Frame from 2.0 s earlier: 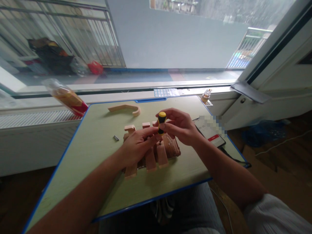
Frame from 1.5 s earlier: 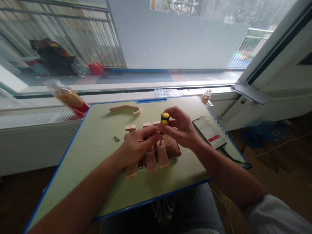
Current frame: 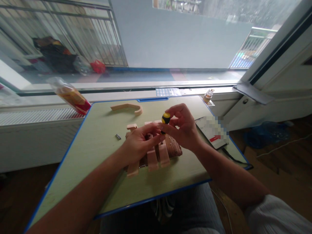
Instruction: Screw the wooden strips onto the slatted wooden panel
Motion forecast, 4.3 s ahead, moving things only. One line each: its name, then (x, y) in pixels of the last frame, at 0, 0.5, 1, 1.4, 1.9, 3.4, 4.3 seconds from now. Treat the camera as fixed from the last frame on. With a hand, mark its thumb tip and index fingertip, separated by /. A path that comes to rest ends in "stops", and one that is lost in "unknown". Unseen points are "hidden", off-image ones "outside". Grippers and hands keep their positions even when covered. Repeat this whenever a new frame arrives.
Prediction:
right hand: (157, 128)/(167, 115) (164, 124)/(160, 113) (158, 127)/(164, 116) (164, 123)/(159, 109) (159, 128)/(165, 116) (165, 122)/(161, 114) (164, 124)/(160, 113)

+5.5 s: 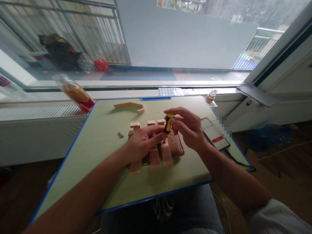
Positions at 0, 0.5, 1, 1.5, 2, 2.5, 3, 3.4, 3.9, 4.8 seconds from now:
right hand: (170, 122)/(165, 114) (163, 127)/(173, 118) (170, 122)/(166, 115) (163, 128)/(173, 119) (172, 123)/(165, 115) (164, 128)/(174, 120) (172, 122)/(166, 115) (167, 125)/(172, 119) (168, 123)/(168, 115) (166, 127)/(171, 117)

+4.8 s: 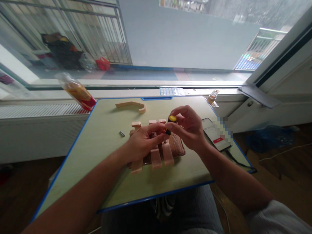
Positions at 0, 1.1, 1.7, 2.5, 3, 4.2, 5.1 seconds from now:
right hand: (168, 127)/(173, 116) (172, 122)/(167, 114) (165, 127)/(173, 118) (166, 127)/(168, 118) (170, 123)/(165, 115) (171, 122)/(166, 117) (172, 122)/(166, 114)

